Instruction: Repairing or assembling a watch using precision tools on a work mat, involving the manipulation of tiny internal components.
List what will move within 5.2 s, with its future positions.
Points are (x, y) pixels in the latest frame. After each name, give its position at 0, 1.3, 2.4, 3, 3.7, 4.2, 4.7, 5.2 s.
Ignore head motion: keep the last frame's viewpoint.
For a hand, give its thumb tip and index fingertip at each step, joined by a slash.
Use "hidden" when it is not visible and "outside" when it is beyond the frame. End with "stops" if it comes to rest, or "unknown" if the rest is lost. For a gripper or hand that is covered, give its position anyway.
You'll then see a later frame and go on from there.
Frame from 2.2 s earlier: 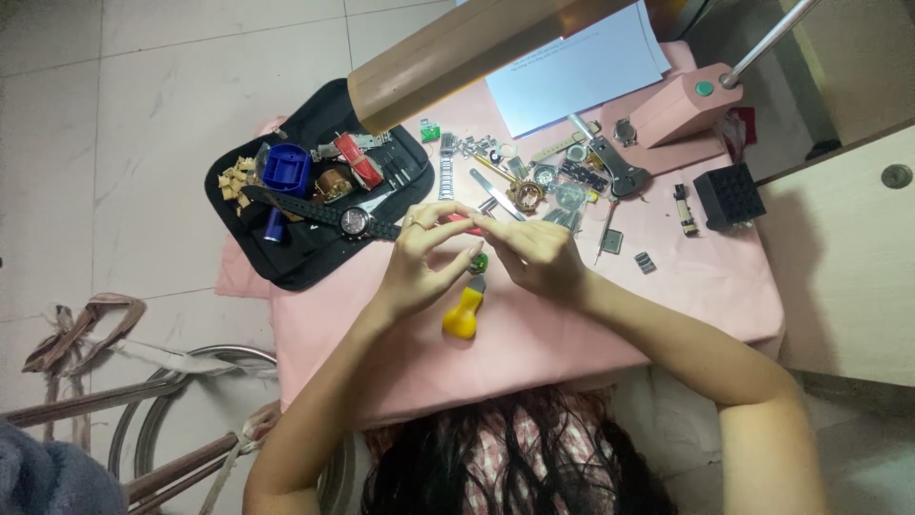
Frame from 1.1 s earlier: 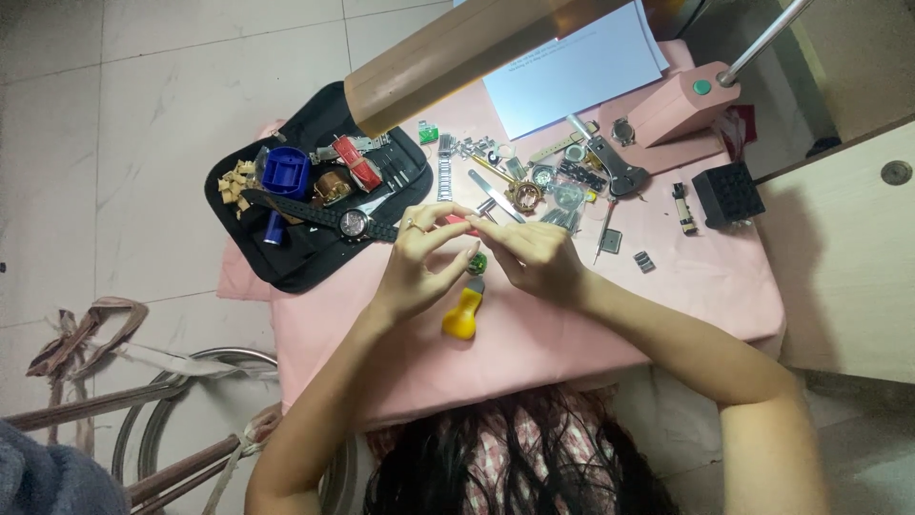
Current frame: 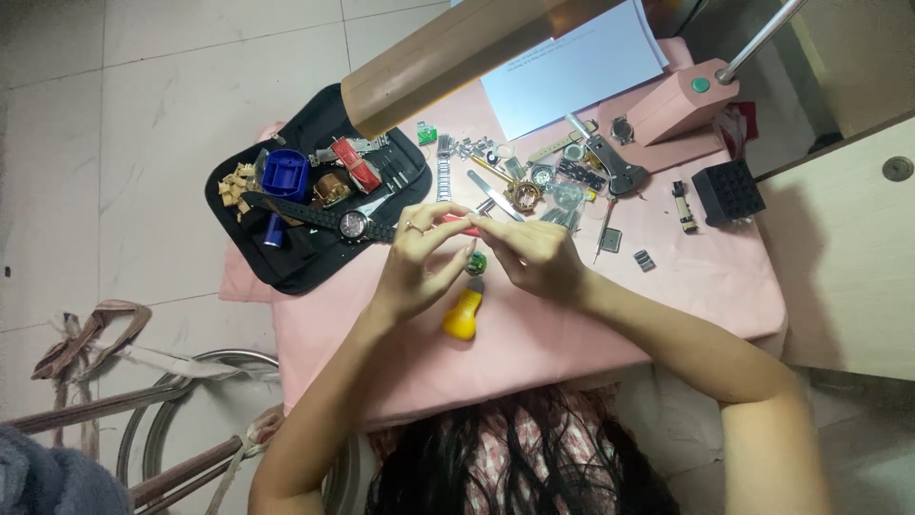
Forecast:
thin precision screwdriver: (512, 252) (512, 250) (514, 255) (513, 255) (511, 240) (515, 244) (510, 229) (510, 247)
left hand: (469, 245)/(474, 226) (477, 252)/(482, 221) (480, 288)/(489, 210) (470, 292)/(492, 215) (465, 291)/(484, 217) (467, 290)/(483, 214) (393, 191)/(413, 199) (420, 200)/(433, 219)
right hand: (483, 234)/(470, 220) (481, 237)/(471, 218) (488, 236)/(473, 220) (486, 239)/(473, 222) (490, 233)/(477, 203) (484, 239)/(471, 210) (493, 225)/(494, 214) (482, 235)/(473, 234)

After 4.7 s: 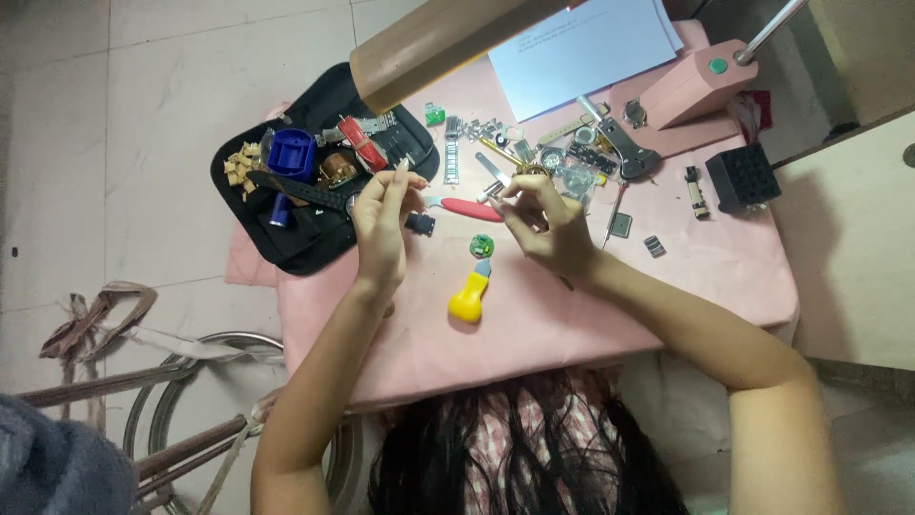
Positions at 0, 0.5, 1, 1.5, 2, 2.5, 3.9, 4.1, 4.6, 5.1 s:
thin precision screwdriver: (518, 210) (518, 228) (517, 221) (503, 225) (507, 226) (506, 227) (511, 217) (511, 217) (508, 217) (503, 211)
left hand: (400, 170)/(419, 179) (427, 179)/(440, 199) (463, 223)/(450, 229) (467, 244)/(453, 243) (479, 249)/(467, 239) (490, 254)/(472, 242) (497, 250)/(487, 229) stops
right hand: (501, 206)/(502, 194) (489, 215)/(481, 214) (495, 216)/(490, 218) (487, 223)/(484, 225) (489, 222)/(488, 222) (487, 222)/(485, 223) (496, 216)/(498, 212) stops

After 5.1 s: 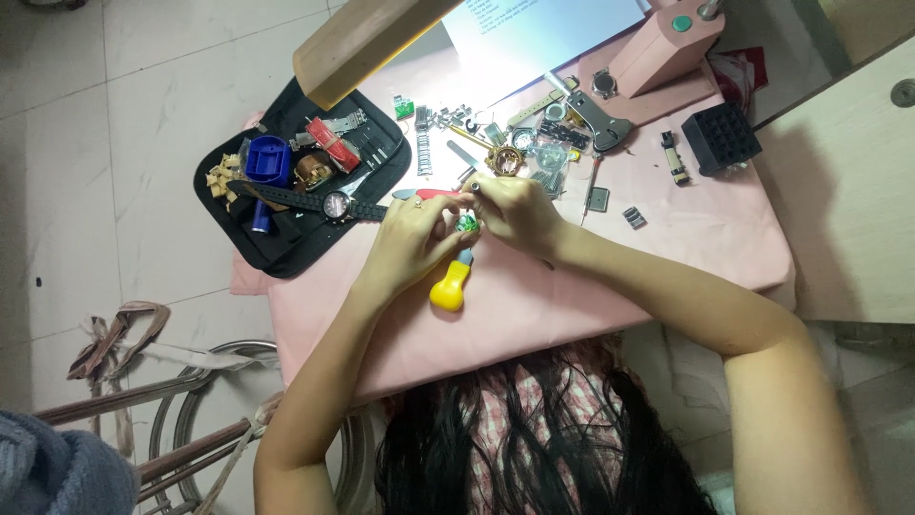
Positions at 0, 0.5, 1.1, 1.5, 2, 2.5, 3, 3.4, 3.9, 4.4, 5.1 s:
thin precision screwdriver: (475, 193) (472, 193) (465, 187) (464, 190) (469, 184) (469, 187) (463, 187) (462, 192) (467, 189) (460, 197) (458, 202)
right hand: (465, 196)/(474, 196) (465, 196)/(473, 199) (465, 195)/(465, 175) (466, 201)/(469, 190) (465, 199)/(472, 184) (463, 192)/(474, 193) (465, 201)/(469, 193) (464, 203)/(469, 197) (462, 199)/(477, 205) (465, 207)/(471, 206) (463, 210)/(469, 211)

